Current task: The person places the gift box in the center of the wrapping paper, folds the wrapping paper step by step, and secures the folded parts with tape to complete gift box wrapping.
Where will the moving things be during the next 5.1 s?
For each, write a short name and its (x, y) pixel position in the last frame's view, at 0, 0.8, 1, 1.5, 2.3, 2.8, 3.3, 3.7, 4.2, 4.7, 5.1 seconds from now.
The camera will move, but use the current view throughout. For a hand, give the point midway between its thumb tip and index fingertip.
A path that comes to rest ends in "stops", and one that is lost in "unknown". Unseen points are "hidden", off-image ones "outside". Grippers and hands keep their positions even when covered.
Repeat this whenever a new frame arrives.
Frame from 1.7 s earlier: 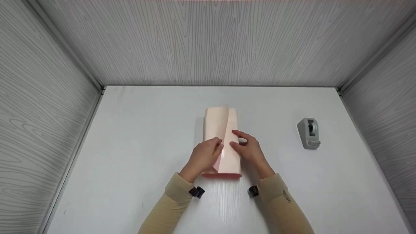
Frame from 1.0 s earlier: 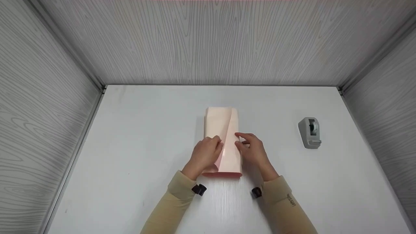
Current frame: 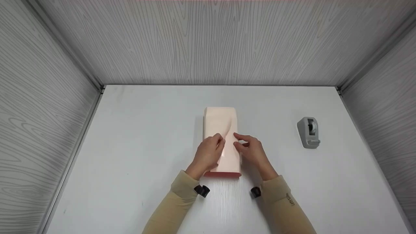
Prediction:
right hand: (232, 135) (231, 136) (231, 136) (231, 136) (230, 136) (230, 136) (230, 136) (230, 136) (230, 136) (230, 136) (247, 136)

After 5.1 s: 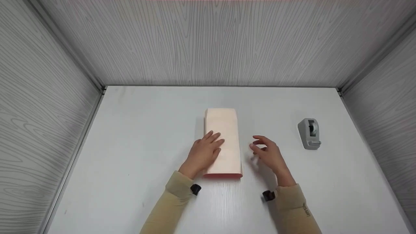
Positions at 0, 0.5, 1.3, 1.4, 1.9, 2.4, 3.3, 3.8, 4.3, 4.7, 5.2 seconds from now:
right hand: (248, 137) (288, 135) (317, 135) (316, 135) stops

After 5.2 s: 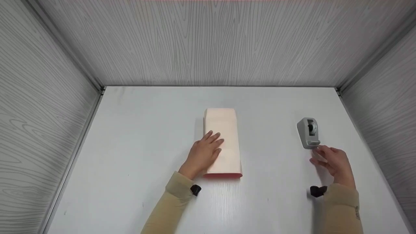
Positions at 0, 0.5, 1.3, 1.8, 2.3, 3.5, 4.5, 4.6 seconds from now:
piece of clear tape: (316, 147) (315, 147) (315, 148) (306, 142) (266, 137) (236, 133) (233, 135) (233, 136)
right hand: (313, 144) (313, 146) (318, 149) (303, 141) (266, 139) (238, 130) (233, 132) (234, 134)

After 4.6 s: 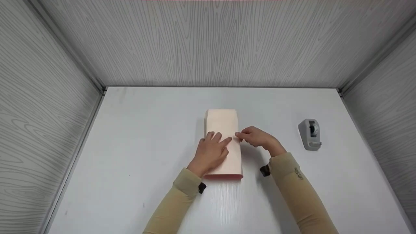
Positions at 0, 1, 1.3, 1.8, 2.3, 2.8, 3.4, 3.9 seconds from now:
gift box in pale pink wrapping paper: (222, 143) (223, 143) (222, 143) (222, 143) (222, 143) (223, 143) (224, 134) (224, 130)
left hand: (226, 139) (226, 139) (226, 139) (226, 140) (222, 142) (208, 147) (211, 138) (210, 135)
right hand: (235, 135) (238, 141) (241, 142) (241, 141) (239, 146) (236, 148) (234, 140) (233, 136)

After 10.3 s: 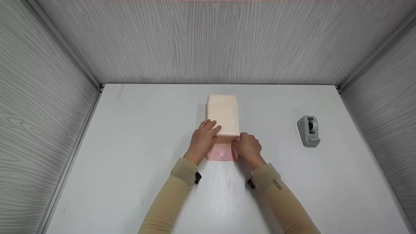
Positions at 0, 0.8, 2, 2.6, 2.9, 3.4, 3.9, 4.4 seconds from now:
right hand: (234, 139) (236, 140) (237, 150) (236, 151) (236, 145) (235, 140) stops

